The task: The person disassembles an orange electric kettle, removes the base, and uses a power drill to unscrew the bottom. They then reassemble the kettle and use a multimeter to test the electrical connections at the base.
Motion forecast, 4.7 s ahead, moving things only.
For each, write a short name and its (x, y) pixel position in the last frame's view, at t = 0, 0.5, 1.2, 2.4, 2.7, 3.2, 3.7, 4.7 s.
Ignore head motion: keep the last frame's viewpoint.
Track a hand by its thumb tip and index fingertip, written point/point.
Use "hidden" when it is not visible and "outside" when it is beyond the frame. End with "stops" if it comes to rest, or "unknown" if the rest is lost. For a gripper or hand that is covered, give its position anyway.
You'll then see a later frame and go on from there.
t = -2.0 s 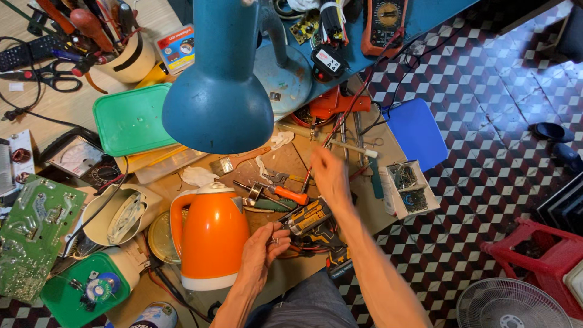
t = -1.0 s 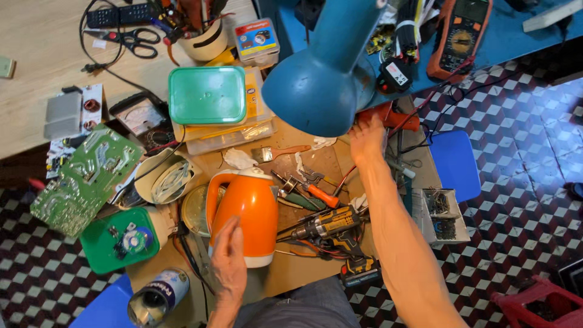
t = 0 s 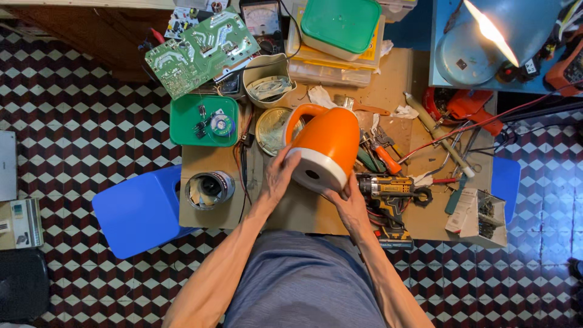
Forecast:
orange electric kettle: (323, 148) (338, 155) (355, 149) (351, 161) (340, 160) (336, 159) (327, 165) (336, 171)
white round kettle base cover: (315, 171) (337, 158) (363, 152) (404, 161) (422, 164) (424, 157) (402, 154) (437, 136)
left hand: (297, 156)/(292, 145) (312, 152)/(306, 137) (345, 128)/(339, 112) (379, 192)/(362, 183) (380, 192)/(368, 180) (377, 178)/(355, 176) (355, 187)/(334, 188) (369, 155)/(361, 140)
right hand: (327, 191)/(345, 166) (362, 164)/(368, 153) (388, 139)/(393, 128) (421, 142)/(418, 132) (392, 139)/(393, 115) (400, 145)/(393, 134) (377, 188)/(379, 159) (393, 138)/(396, 127)

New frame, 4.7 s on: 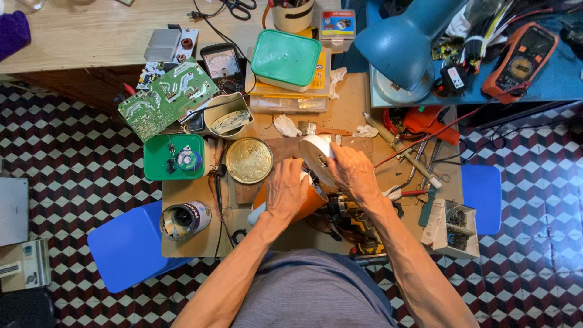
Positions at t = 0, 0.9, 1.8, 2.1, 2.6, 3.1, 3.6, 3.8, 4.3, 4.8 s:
orange electric kettle: (290, 194) (284, 187) (275, 196) (264, 199) (301, 149) (298, 153) (280, 161) (273, 170) (286, 170) (284, 167)
white round kettle base cover: (320, 161) (329, 156) (362, 125) stops
thin pale wooden stick: (299, 169) (299, 169) (299, 169) (299, 169) (361, 160) (370, 164) (363, 157) (341, 154) (271, 111) (259, 105)
left hand: (310, 178)/(301, 164) (309, 166)/(305, 164) (258, 202)/(244, 194) (249, 220)/(234, 213) (284, 179)/(273, 169) (287, 191)/(273, 179) (279, 197)/(264, 188) (281, 211)/(269, 211) (278, 209)/(265, 200) (280, 208)/(266, 204)
right hand: (331, 160)/(333, 150) (342, 152)/(345, 141) (312, 201)/(309, 190) (324, 198)/(326, 182) (350, 181)/(354, 178) (371, 178)/(364, 176) (364, 181)/(370, 169) (362, 171)/(360, 164) (296, 122)/(294, 116) (288, 114)/(288, 105)

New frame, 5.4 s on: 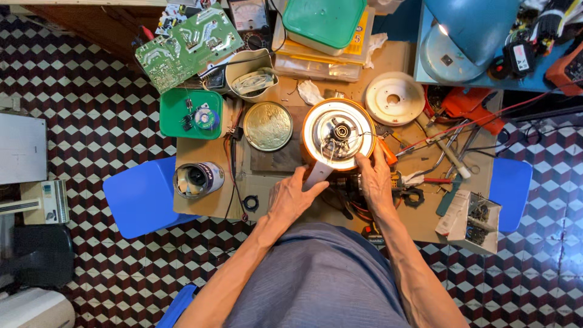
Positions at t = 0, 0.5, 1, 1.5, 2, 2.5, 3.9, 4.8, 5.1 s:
orange electric kettle: (339, 135) (341, 133) (336, 136) (337, 136) (338, 138) (335, 139) (332, 141) (328, 154) (328, 152)
left hand: (322, 185)/(305, 169) (317, 169)/(308, 153) (323, 170)/(318, 157) (325, 172)/(319, 157) (327, 174)/(315, 148) (323, 162)/(317, 144) (319, 152)/(315, 150) (330, 166)/(325, 144) (330, 165)/(324, 142)
right hand: (359, 152)/(362, 135) (359, 150)/(370, 130) (352, 156)/(364, 133) (354, 156)/(364, 133) (356, 157)/(364, 136) (354, 159)/(361, 138) (358, 155)/(361, 137) (358, 142)/(359, 131) (358, 139)/(355, 131)

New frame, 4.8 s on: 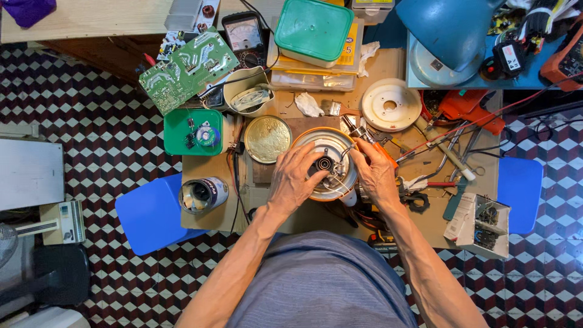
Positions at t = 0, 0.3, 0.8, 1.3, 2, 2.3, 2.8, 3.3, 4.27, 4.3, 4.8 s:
orange electric kettle: (324, 164) (323, 162) (320, 161) (318, 161) (311, 153) (309, 155) (322, 153) (326, 153) (322, 151) stops
left hand: (326, 176)/(320, 154) (326, 175)/(319, 152) (324, 173)/(315, 152) (318, 173)/(311, 144) (312, 161)/(308, 138) (306, 164)/(303, 141) (323, 163)/(319, 138) (325, 161)/(323, 137) (316, 158)/(315, 137) stops
right hand: (353, 151)/(354, 139) (352, 148)/(350, 140) (348, 144)/(350, 135) (342, 140)/(343, 132) (343, 152)/(344, 147) (337, 159)/(341, 149) (350, 166)/(352, 158) (344, 170)/(346, 163) (363, 162)/(362, 151) (365, 162)/(363, 152) (333, 170)/(339, 161)

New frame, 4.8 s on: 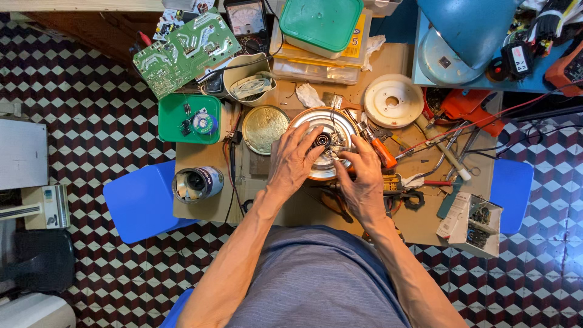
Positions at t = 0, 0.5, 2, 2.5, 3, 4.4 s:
orange electric kettle: (323, 144) (323, 140) (316, 143) (300, 147) (316, 151) (335, 150)
left hand: (321, 151)/(319, 129) (327, 146)/(320, 124) (315, 147)/(309, 126) (293, 148)/(287, 129) (304, 165)/(278, 132) (326, 162)/(320, 140)
right hand: (336, 164)/(342, 154) (335, 153)/(341, 149) (362, 154)/(363, 144) (346, 176)/(347, 161) (353, 177)/(355, 166) (359, 173)/(364, 166)

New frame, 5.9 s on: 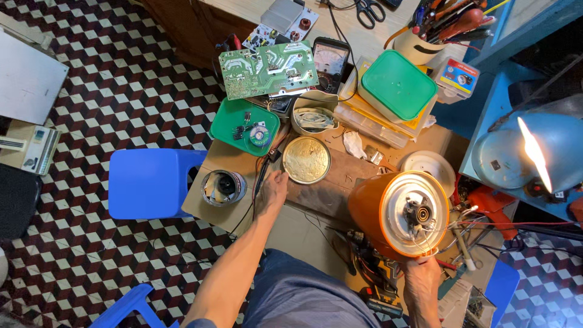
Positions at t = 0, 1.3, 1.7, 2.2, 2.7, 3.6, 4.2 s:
orange electric kettle: (401, 214) (421, 219) (419, 226) (390, 201) (381, 194) (393, 201) (395, 204)
round gold tin lid: (306, 160) (317, 180) (317, 180) (342, 191) hidden hidden hidden
left hand: (287, 174)/(280, 172) (299, 183)/(293, 181) (298, 183)/(293, 182) (329, 190)/(326, 183) (380, 211)/(386, 183) (373, 190)/(368, 167) (383, 197)/(370, 173)
right hand: (401, 250)/(405, 245) (406, 251)/(420, 243) (404, 258)/(417, 249) (388, 241)/(389, 238) (383, 226)/(389, 218) (389, 242)/(399, 220) (387, 231)/(393, 230)

